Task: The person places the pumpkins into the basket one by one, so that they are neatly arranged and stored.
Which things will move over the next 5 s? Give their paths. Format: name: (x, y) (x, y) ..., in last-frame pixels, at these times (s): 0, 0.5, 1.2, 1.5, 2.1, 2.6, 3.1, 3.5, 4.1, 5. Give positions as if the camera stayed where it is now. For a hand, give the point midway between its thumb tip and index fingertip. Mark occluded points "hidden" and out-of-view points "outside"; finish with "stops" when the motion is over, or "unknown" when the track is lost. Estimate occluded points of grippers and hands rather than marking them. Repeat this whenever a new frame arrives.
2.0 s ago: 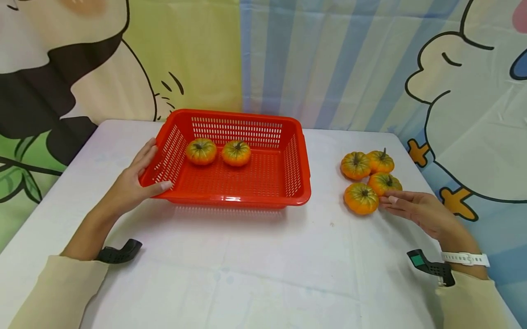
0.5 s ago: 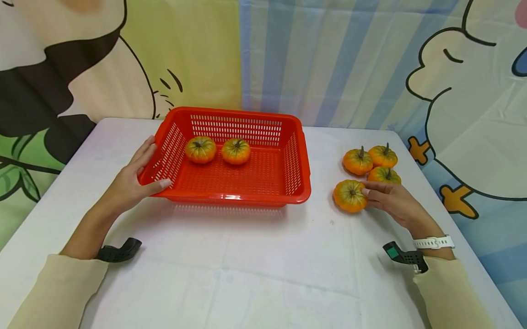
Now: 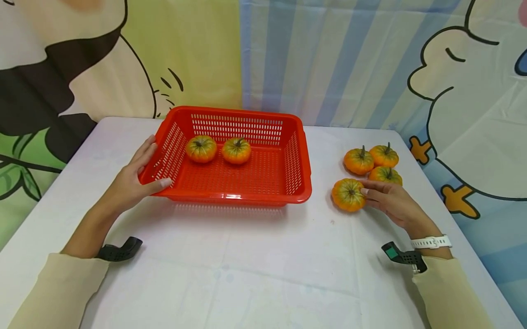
small orange pumpkin: (348, 195) (347, 188) (341, 172) (336, 165) (331, 158) (320, 146) (303, 138) (290, 133) (274, 134) (268, 136)
right hand: (360, 186) (359, 180) (353, 165) (349, 159) (342, 151) (331, 139) (314, 128) (300, 124) (282, 125) (273, 126)

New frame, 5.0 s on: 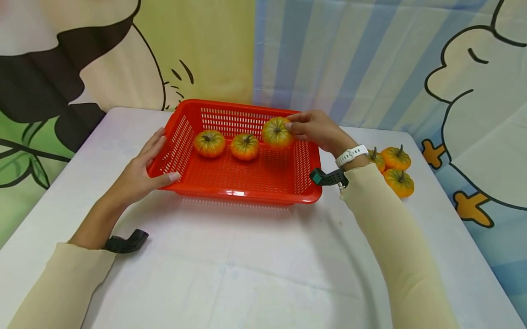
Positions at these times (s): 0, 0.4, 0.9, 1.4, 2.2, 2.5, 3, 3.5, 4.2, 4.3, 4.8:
small orange pumpkin: (278, 133) (278, 135) (275, 138) (274, 141) (274, 146) (275, 149) stops
right hand: (284, 123) (282, 124) (280, 126) (276, 129) (274, 135) (275, 134) (276, 130) (276, 124) (290, 124) (293, 124) (311, 127)

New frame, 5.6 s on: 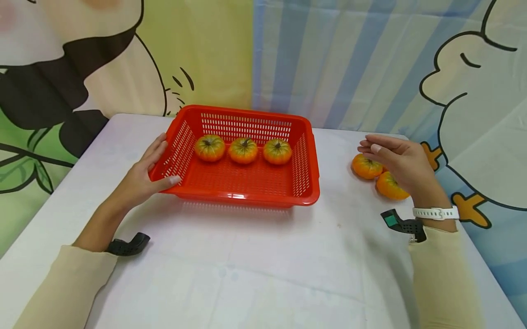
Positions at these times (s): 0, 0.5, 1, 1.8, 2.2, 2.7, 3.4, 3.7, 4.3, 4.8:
small orange pumpkin: (392, 186) (392, 186) (392, 186) (392, 186) (391, 186) (390, 185) (375, 186) (366, 187) (352, 174) (340, 167)
right hand: (366, 142) (402, 153) (414, 157) (403, 177) (401, 180) (400, 179) (384, 178) (374, 180) (358, 164) (348, 157)

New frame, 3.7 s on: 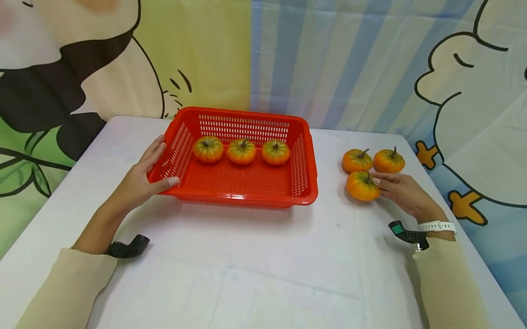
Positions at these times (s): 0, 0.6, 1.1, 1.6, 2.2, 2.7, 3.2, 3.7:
small orange pumpkin: (363, 186) (349, 173) (338, 165) (324, 158) (299, 150) (274, 143) (249, 138) (228, 137)
right hand: (372, 179) (356, 164) (345, 156) (331, 148) (306, 138) (281, 130) (253, 126) (231, 126)

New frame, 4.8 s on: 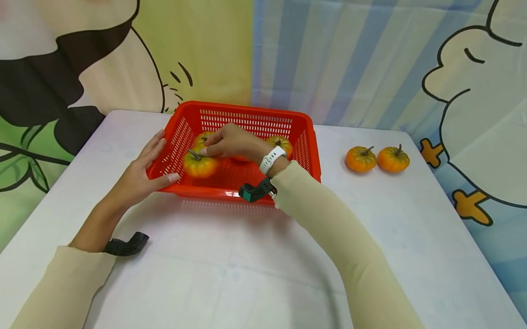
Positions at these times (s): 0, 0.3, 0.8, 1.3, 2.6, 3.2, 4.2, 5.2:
small orange pumpkin: (201, 163) (199, 173) stops
right hand: (200, 151) (197, 161) (199, 164) (197, 166) (197, 151) (229, 139) (278, 134) (346, 129)

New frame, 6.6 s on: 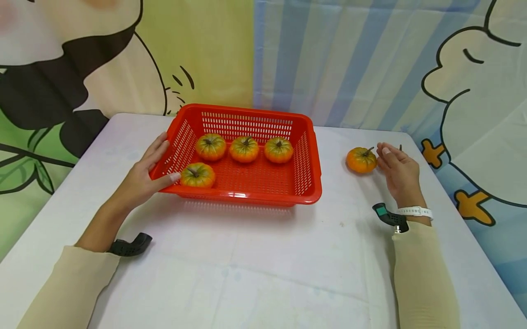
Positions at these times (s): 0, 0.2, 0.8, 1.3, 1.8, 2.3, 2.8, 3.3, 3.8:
small orange pumpkin: (361, 160) (361, 160) (358, 160) (356, 160) (356, 155) (353, 148) (345, 138) (334, 133) (319, 131)
right hand: (382, 145) (379, 148) (371, 155) (368, 156) (368, 151) (366, 143) (357, 133) (346, 127) (329, 124)

